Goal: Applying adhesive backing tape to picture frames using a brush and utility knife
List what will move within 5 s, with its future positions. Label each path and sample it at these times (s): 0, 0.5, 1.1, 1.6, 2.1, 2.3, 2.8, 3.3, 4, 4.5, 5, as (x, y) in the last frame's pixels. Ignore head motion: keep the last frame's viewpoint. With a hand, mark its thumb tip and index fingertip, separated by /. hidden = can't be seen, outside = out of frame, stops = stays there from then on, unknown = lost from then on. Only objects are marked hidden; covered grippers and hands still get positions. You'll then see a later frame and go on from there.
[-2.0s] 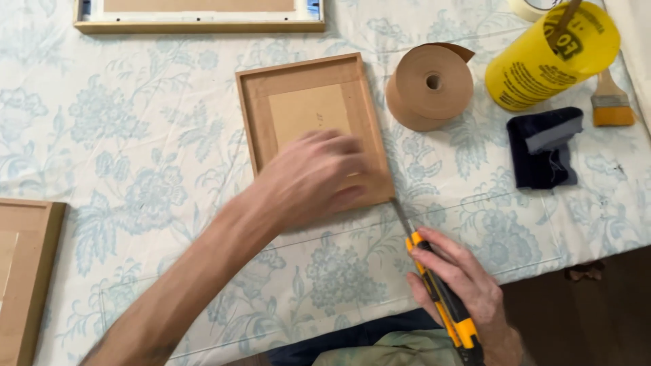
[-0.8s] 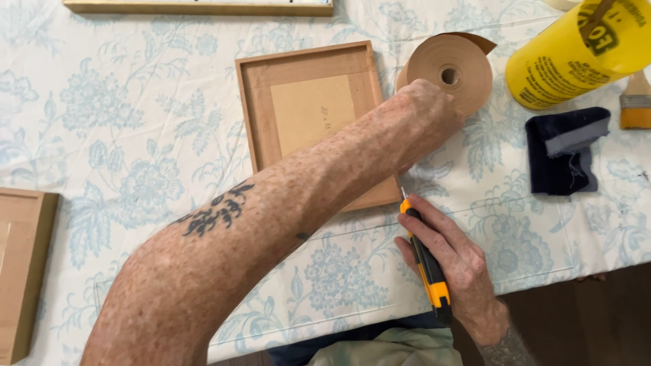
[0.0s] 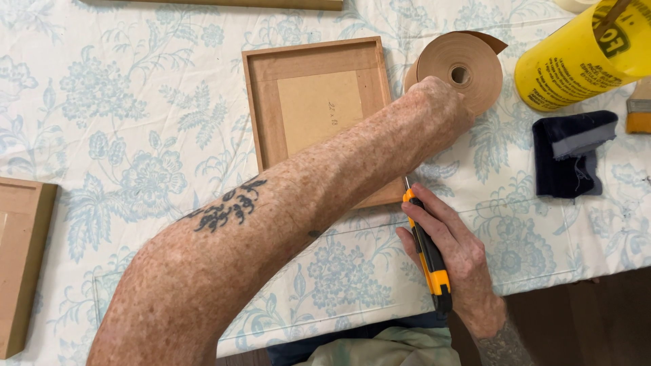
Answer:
small wooden picture frame with brown tape and handwritten label: (323, 124) (323, 123) (321, 123) (323, 123) (335, 132) (335, 132) (323, 131) (318, 131) (315, 132) (314, 135) (323, 131)
yellow and black utility knife: (428, 249) (429, 255) (433, 274) (454, 295) outside (643, 176) (627, 182) stops
left hand: (427, 147)/(442, 135) (426, 150)/(438, 138) (421, 156)/(442, 137) (407, 166)/(438, 135) (341, 192)/(326, 158) (285, 235)/(248, 200) (282, 229)/(267, 226) (277, 228)/(274, 228) (269, 224)/(265, 235) (269, 222)/(266, 241) (273, 228)/(271, 228)
right hand: (400, 231)/(405, 206) (401, 238)/(407, 214) (405, 258)/(413, 233) (423, 283)/(448, 256) outside (631, 187)/outside (396, 212)/(396, 203) (373, 208)/(370, 203) (329, 226)/(325, 207) (306, 228)/(300, 217) (358, 220)/(355, 211)

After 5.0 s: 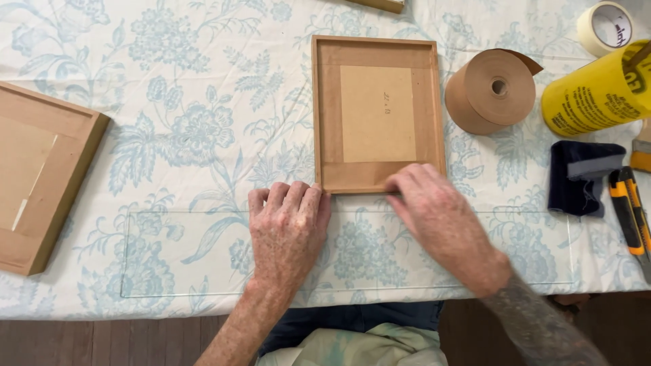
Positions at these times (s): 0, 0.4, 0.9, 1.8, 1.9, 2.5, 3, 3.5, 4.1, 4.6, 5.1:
small wooden picture frame with brown tape and handwritten label: (377, 114) (382, 114) (386, 112) (398, 114) (397, 115) (398, 115) (397, 114) (394, 114) (377, 112) (373, 109) (376, 113)
left hand: (319, 193)/(318, 192) (325, 194)/(324, 196) (336, 200)/(337, 187) (431, 190)/(414, 191) (434, 185)/(414, 197) (416, 195)/(418, 195) (411, 196)/(416, 195) (356, 204)/(360, 188) (321, 184)/(316, 194) (315, 179)/(315, 190) (320, 187)/(318, 184)
right hand: (392, 203)/(391, 194) (428, 202)/(430, 190) (471, 214)/(462, 185) (479, 215)/(488, 199) (461, 204)/(470, 186) (457, 195)/(460, 185) (456, 194)/(459, 184) (448, 200)/(452, 183) (419, 195)/(418, 187) (344, 200)/(346, 190) (337, 206)/(333, 187)

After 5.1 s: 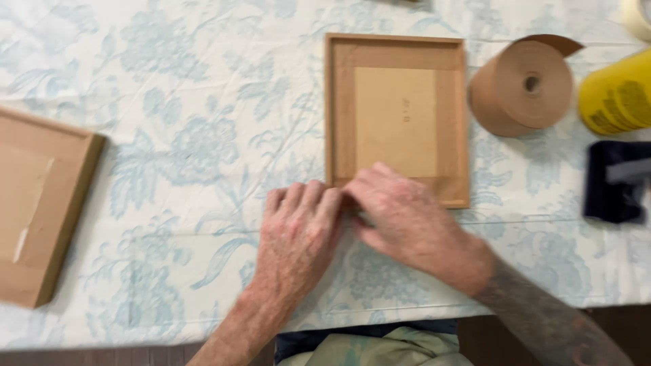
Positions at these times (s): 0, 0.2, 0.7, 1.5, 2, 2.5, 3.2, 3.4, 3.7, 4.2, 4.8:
small wooden picture frame with brown tape and handwritten label: (397, 122) (398, 123) (396, 125) (394, 125) (395, 124) (416, 125) (395, 123) stops
dark navy folded cloth: (616, 181) (616, 181) (616, 181) (616, 181) (616, 181) (616, 181) (420, 150) (416, 159) (362, 158) (362, 129) (358, 156)
left hand: (336, 205)/(334, 202) (328, 200)/(332, 209) (320, 207)/(325, 211) (334, 206)/(329, 208) (325, 204)/(327, 208) (372, 235)/(366, 213) (415, 267)/(378, 212) (415, 267)/(373, 211) (418, 269)/(368, 211) (416, 265)/(371, 213) (413, 258)/(373, 215)
right hand: (354, 222)/(350, 202) (382, 216)/(380, 203) (450, 212)/(457, 207) (400, 212)/(405, 209) (444, 215)/(454, 208) (558, 196)/(594, 162) (430, 192)/(398, 187) (430, 196)/(391, 196) (359, 206)/(334, 200) (366, 174)/(337, 163) (353, 209)/(336, 204)

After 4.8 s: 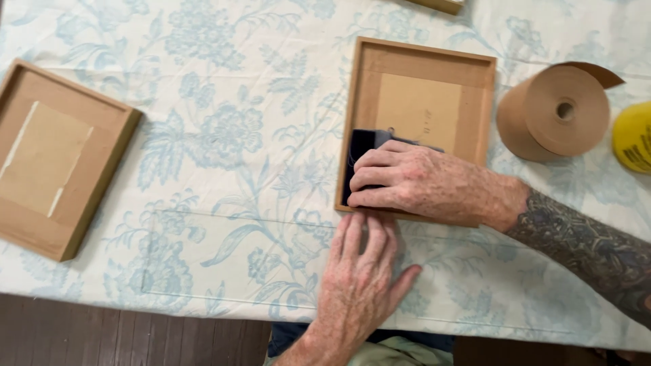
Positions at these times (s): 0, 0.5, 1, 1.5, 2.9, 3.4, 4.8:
small wooden picture frame with brown tape and handwritten label: (417, 131) (417, 133) (396, 131) (392, 132) (397, 127) stops
dark navy folded cloth: (378, 158) (491, 165) (516, 140) (475, 168) (378, 146) (335, 147) (347, 140)
left hand: (421, 264)/(386, 217) (420, 261)/(389, 218) (382, 245)/(359, 208) (432, 252)/(412, 224) (418, 258)/(407, 229) (422, 263)/(409, 233) (435, 296)/(408, 237)
right hand: (367, 208)/(352, 201) (486, 206)/(468, 214) (505, 183)/(471, 173) (453, 213)/(435, 220) (357, 190)/(341, 186) (326, 179)/(306, 172) (323, 185)/(308, 181)

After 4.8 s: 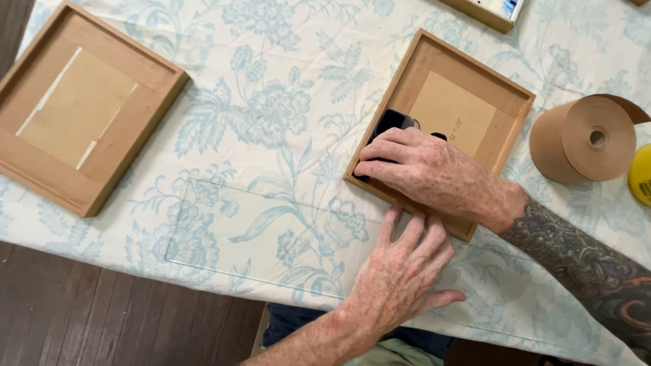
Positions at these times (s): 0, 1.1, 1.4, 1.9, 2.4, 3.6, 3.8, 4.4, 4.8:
small wooden picture frame with brown tape and handwritten label: (444, 135) (450, 138) (447, 136) (442, 135) (442, 133) (437, 130) (433, 128) (439, 132) (439, 131)
dark navy folded cloth: (397, 137) (504, 152) (502, 184) (493, 176) (410, 145) (397, 154) (444, 183) (525, 187) (527, 185)
left hand: (460, 299)/(443, 238) (464, 291)/(448, 232) (464, 293)/(447, 230) (462, 296)/(443, 230) (460, 298)/(439, 245) (395, 106)/(403, 59) (393, 107)/(401, 59) (429, 132)/(438, 80) (461, 198)/(480, 148)
right hand: (373, 176)/(358, 171) (516, 205)/(477, 198) (497, 229)/(469, 224) (476, 210)/(455, 205) (396, 185)/(381, 178) (376, 195)/(360, 186) (443, 223)/(413, 210) (524, 237)/(495, 218) (491, 231)/(477, 221)

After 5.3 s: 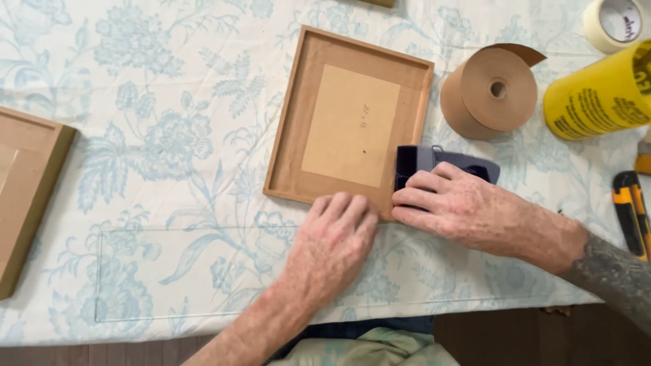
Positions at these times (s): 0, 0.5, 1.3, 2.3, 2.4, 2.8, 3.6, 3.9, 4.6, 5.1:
small wooden picture frame with brown tape and handwritten label: (351, 125) (355, 126) (329, 112) (311, 103) (312, 105) (307, 106) (300, 103) (298, 104) (295, 114) (292, 117)
dark navy folded cloth: (439, 168) (531, 169) (542, 180) stops
left hand: (368, 223)/(366, 217) (400, 266)/(391, 220) (298, 171)/(256, 151) (307, 54)/(308, 35) (298, 41)/(300, 27) (298, 56)/(297, 48) (280, 94)/(262, 53) (279, 94)/(265, 54) (250, 151)/(189, 53) (250, 154)/(183, 51)
right hand: (421, 206)/(394, 205) (511, 200)/(520, 142) (374, 96)/(391, 47) (380, 186)/(408, 112) (388, 175)/(416, 104) (380, 143)/(412, 73) (300, 76)/(300, 26) (291, 68)/(293, 25) (291, 79)/(275, 49) (289, 81)/(271, 50)

